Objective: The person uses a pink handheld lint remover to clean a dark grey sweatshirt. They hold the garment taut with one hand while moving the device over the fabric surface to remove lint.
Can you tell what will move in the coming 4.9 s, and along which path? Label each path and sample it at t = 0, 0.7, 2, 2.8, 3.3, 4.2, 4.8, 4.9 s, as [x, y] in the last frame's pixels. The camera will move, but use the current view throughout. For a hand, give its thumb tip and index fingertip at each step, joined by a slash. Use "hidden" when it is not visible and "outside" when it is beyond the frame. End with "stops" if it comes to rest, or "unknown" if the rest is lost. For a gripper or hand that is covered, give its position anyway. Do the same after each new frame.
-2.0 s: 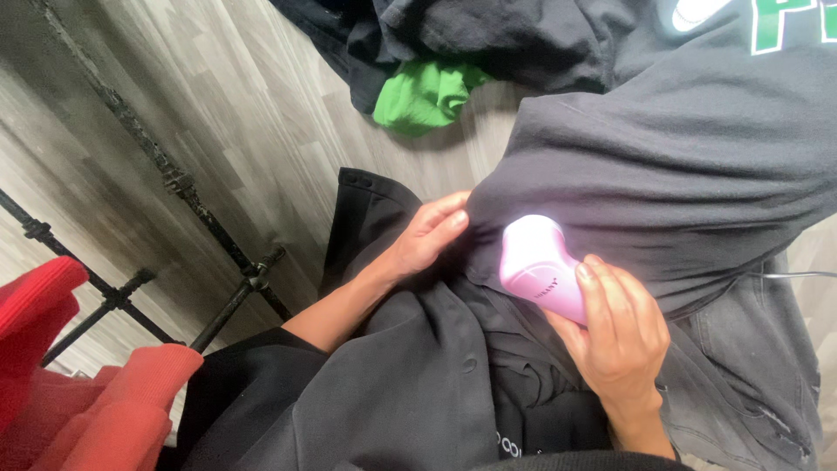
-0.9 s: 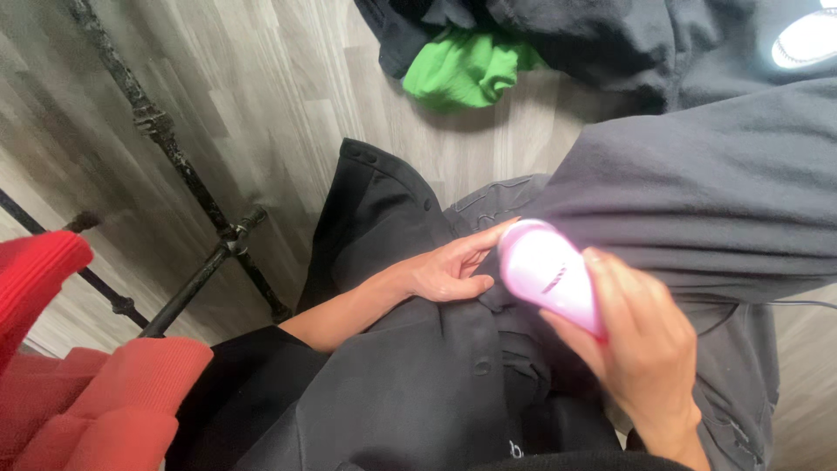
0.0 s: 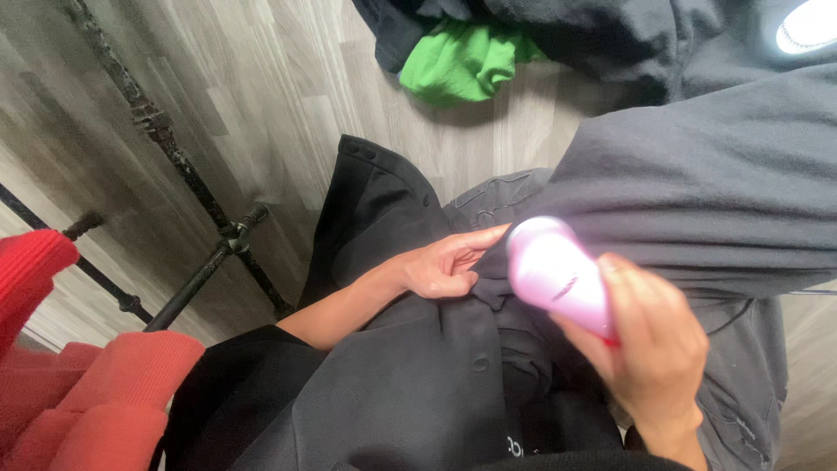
pink lint remover: [558, 276] [595, 252] [604, 272] [566, 282] [659, 254] [683, 256] [653, 256] [730, 263]
dark grey sweatshirt with green lettering: [706, 183] [713, 174] [717, 179] [727, 184] [734, 170] [743, 167] [737, 169] [727, 148]
right hand: [560, 310]/[607, 269] [583, 286]/[654, 244] [594, 304]/[659, 274] [565, 318]/[617, 284] [626, 278]/[729, 279] [649, 282]/[755, 285] [632, 291]/[719, 281] [689, 279]/[805, 291]

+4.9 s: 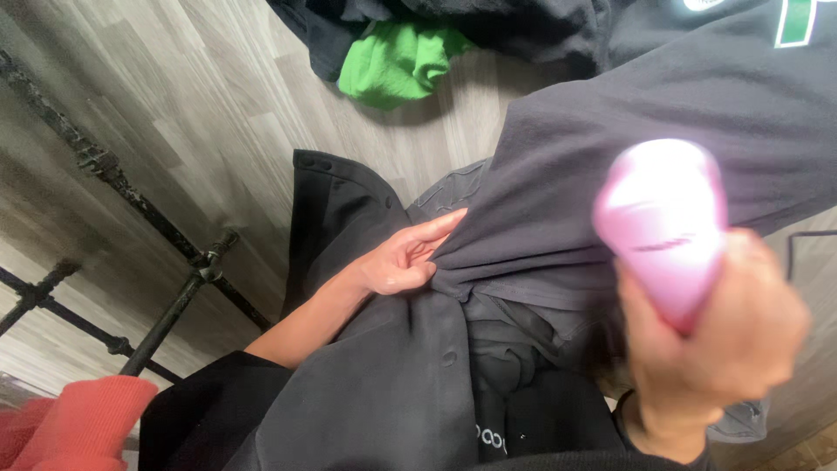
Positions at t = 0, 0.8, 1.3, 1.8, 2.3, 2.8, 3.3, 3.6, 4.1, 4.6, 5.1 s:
pink lint remover: [663, 226] [576, 233] [731, 245] [527, 249] [737, 281] [519, 282] [666, 299] [581, 298] [599, 305] [590, 305] [496, 296]
dark grey sweatshirt with green lettering: [660, 111] [668, 133] [644, 131] [664, 143] [645, 148] [655, 179] [631, 172] [618, 158] [610, 167] [622, 180] [615, 171]
left hand: [433, 267]/[464, 215] [433, 266]/[463, 217] [434, 268]/[463, 216] [431, 268]/[463, 219] [431, 256]/[457, 201] [480, 218]/[464, 133] [445, 165]/[423, 104] [437, 170]/[411, 107] [436, 243]/[405, 158] [448, 269]/[423, 175] [427, 277]/[429, 204]
right hand: [629, 248]/[734, 244] [562, 262]/[635, 246] [674, 253]/[816, 264] [526, 281]/[566, 257] [675, 295]/[806, 316] [521, 323]/[549, 301] [631, 326]/[712, 321] [577, 339]/[613, 307] [587, 343]/[631, 309] [573, 331]/[633, 312] [499, 320]/[530, 294]

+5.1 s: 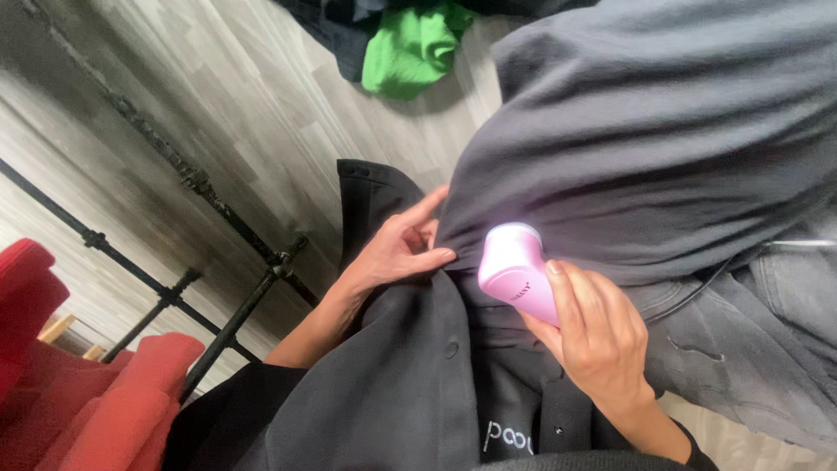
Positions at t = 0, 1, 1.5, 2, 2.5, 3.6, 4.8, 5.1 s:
pink lint remover: [518, 272] [645, 267] [581, 283] [620, 301] [556, 284] [551, 279] [687, 274] [680, 290]
dark grey sweatshirt with green lettering: [654, 124] [665, 127] [654, 158] [629, 167] [622, 160] [666, 143] outside outside
left hand: [451, 257]/[452, 186] [449, 262]/[464, 203] [443, 262]/[454, 199] [435, 271]/[444, 201] [436, 263]/[445, 195] [485, 166]/[496, 152] outside [768, 136]/outside
right hand: [524, 298]/[553, 267] [610, 293]/[706, 282] [571, 320]/[624, 284] [601, 335]/[672, 306] [564, 310]/[598, 284] [562, 305]/[592, 269] [683, 319]/[724, 276] [676, 339]/[717, 296]

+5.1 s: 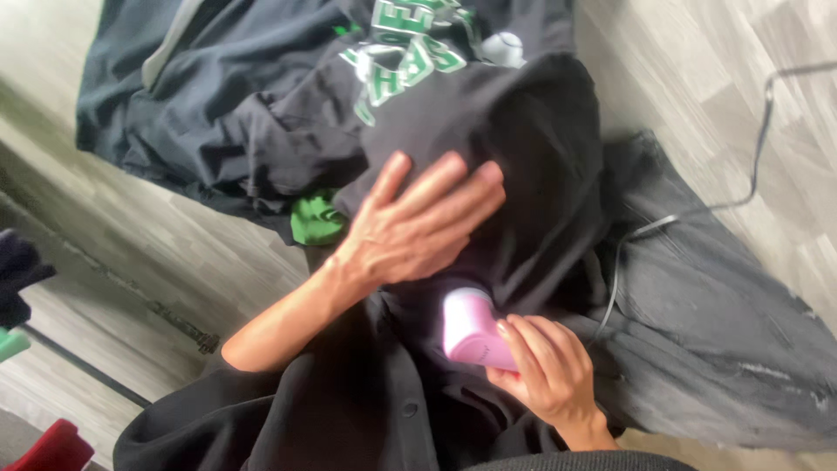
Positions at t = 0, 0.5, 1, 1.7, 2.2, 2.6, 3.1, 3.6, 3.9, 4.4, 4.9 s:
pink lint remover: [476, 331] [442, 333] [479, 333] [598, 319] [717, 326] [716, 340] [704, 335] [613, 278] [611, 264] [539, 231] [462, 265]
dark grey sweatshirt with green lettering: [464, 118] [469, 142] [490, 160] [449, 170] [469, 151] [465, 145] [456, 162] [470, 153] [444, 145] [441, 144] [438, 153]
left hand: [466, 220]/[503, 194] [366, 267]/[380, 254] [369, 283]/[382, 265] [268, 295]/[267, 277] [311, 274]/[303, 261] [465, 303]/[454, 278] [469, 357]/[467, 352] [359, 158]/[359, 152] [227, 128]/[233, 129] [423, 286]/[431, 287] [433, 332]/[437, 315]
right hand: [485, 369]/[504, 328] [452, 360]/[465, 328] [483, 362]/[510, 328] [578, 371]/[652, 322] [686, 350]/[777, 332] [679, 373]/[775, 349] [670, 370]/[762, 341] [590, 322]/[669, 268] [584, 315]/[668, 254] [519, 290]/[599, 213] [467, 305]/[497, 253]

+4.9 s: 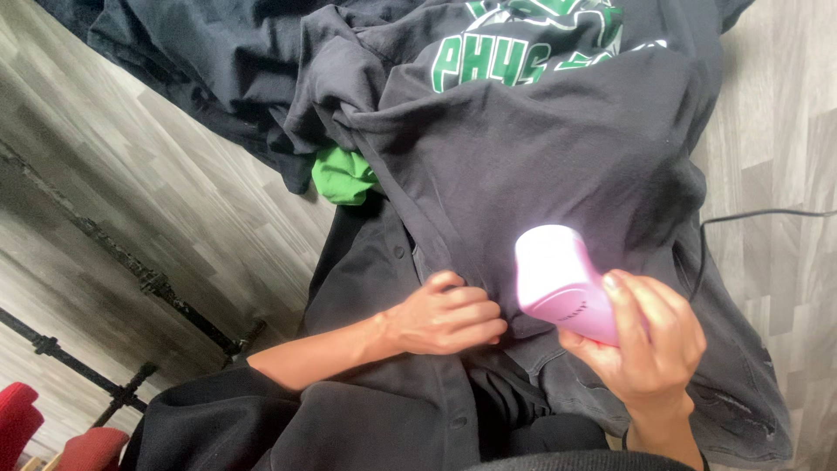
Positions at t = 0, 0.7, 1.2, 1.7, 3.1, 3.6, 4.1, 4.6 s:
pink lint remover: [562, 283] [579, 282] [620, 275] [573, 267] [630, 254] [632, 300] [662, 246] [707, 247]
dark grey sweatshirt with green lettering: [530, 150] [530, 148] [532, 147] [526, 147] [532, 123] [530, 87] [517, 79] [581, 109]
left hand: [498, 338]/[500, 321] [356, 199]/[365, 185] [488, 321]/[498, 293] [519, 316]/[518, 317] [497, 305]/[520, 302] [491, 300]/[504, 300] [478, 297]/[493, 293] [596, 354]/[596, 340]
right hand: [560, 324]/[611, 282] [583, 300]/[630, 281] [609, 292]/[680, 274] [566, 293]/[629, 265] [634, 289]/[691, 254] [624, 320]/[662, 292] [632, 267]/[717, 236] [675, 279]/[758, 221]

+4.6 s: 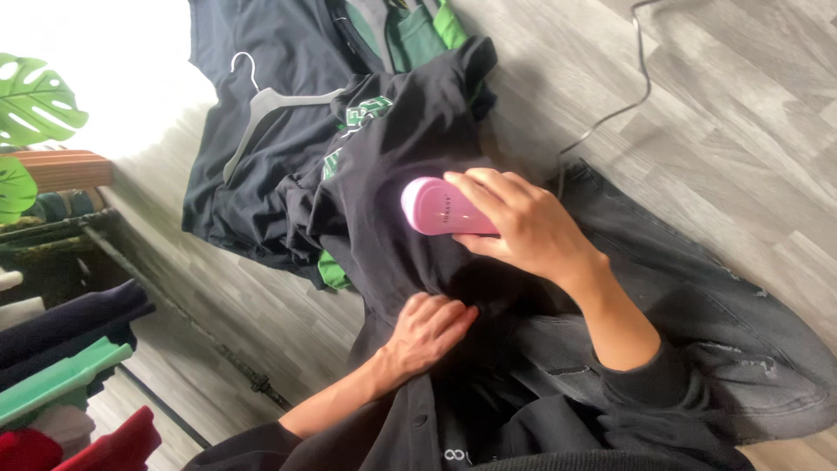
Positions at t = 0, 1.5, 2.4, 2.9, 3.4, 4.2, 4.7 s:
pink lint remover: [446, 208] [416, 291] [395, 269] [395, 284] [387, 276] [396, 238] [411, 264]
dark grey sweatshirt with green lettering: [399, 164] [387, 190] [385, 190] [403, 192] [397, 198] [383, 198] [379, 206]
left hand: [468, 322]/[474, 314] [408, 326]/[401, 314] [393, 328]/[394, 323] [366, 291]/[359, 280] [340, 296]/[319, 286] [340, 296]/[322, 285] [328, 340]/[311, 346]
right hand: [458, 238]/[451, 179] [441, 307]/[414, 273] [413, 289]/[391, 259] [421, 303]/[395, 275] [401, 294]/[388, 265] [400, 271]/[420, 223] [414, 285]/[420, 254]

